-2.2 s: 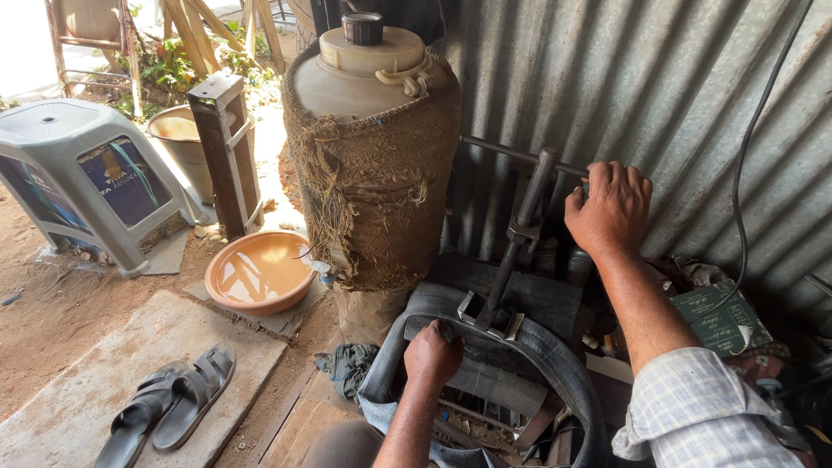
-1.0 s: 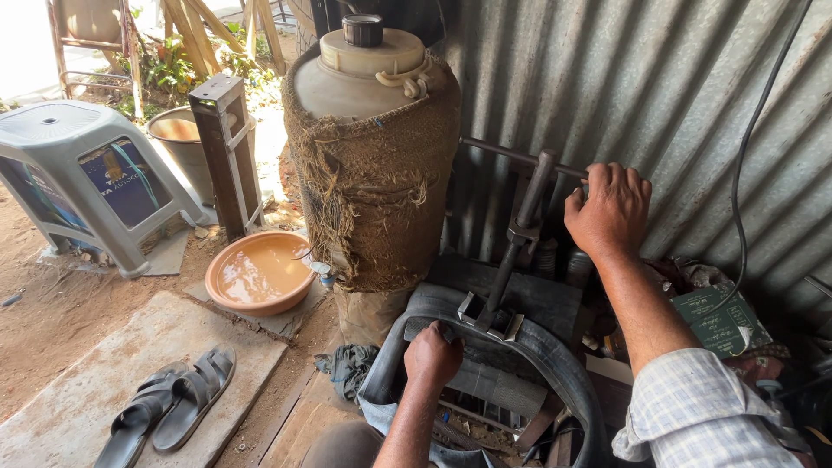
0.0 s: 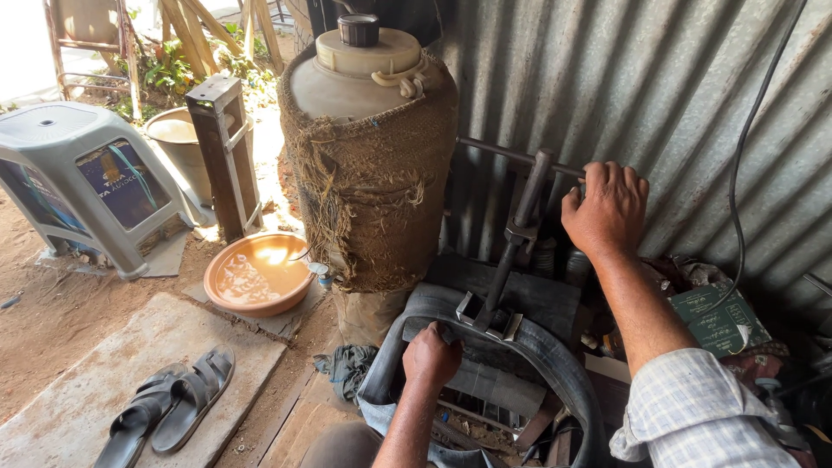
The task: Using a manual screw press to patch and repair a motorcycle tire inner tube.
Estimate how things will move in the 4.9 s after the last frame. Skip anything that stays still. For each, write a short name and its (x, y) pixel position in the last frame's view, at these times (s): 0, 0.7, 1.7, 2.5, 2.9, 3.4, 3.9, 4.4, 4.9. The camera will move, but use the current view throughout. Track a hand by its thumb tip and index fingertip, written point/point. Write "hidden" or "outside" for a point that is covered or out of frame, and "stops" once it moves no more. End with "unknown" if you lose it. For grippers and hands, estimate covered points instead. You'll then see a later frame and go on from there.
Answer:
left hand: (460, 343)/(441, 330) (497, 352)/(436, 301) (510, 336)/(446, 294) (506, 334)/(450, 298) (506, 333)/(448, 299) (508, 327)/(449, 299) (508, 330)/(449, 299) (509, 330)/(449, 298) (507, 341)/(446, 295)

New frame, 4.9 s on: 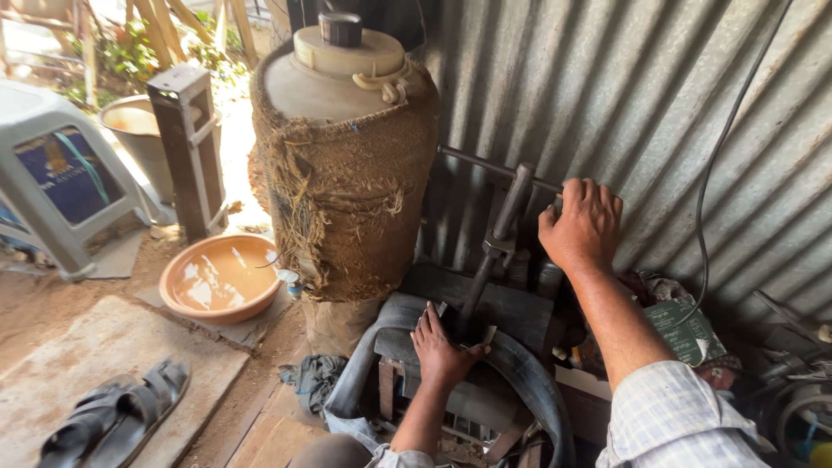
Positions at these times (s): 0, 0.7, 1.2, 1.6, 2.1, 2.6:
left hand: (484, 350)/(425, 303) (467, 443)/(451, 404) (445, 455)/(430, 421) (438, 456)/(423, 429) (441, 457)/(425, 435) (442, 460)/(427, 441)

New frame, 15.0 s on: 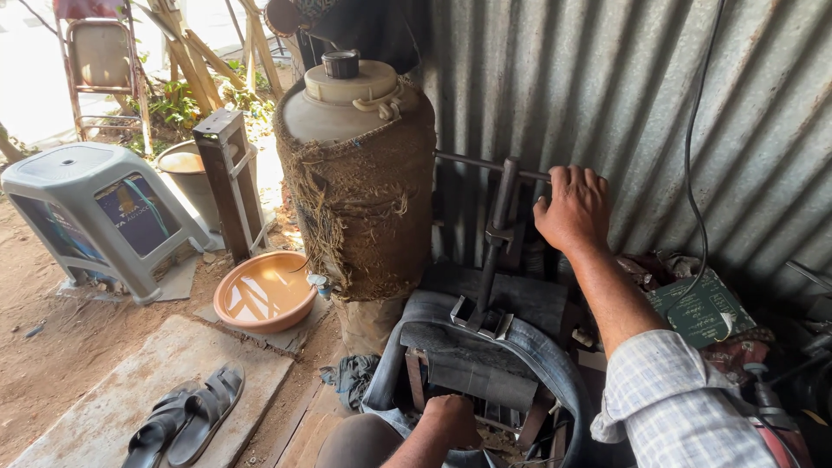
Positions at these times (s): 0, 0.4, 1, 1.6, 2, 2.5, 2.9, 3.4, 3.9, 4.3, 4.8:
left hand: (475, 444)/(459, 429) (480, 409)/(463, 395) (490, 347)/(444, 299) (509, 322)/(451, 292) (508, 323)/(450, 295) (505, 331)/(452, 296) (506, 331)/(452, 296) (507, 329)/(452, 296) (509, 336)/(444, 302) (507, 337)/(451, 318) (505, 336)/(452, 320)

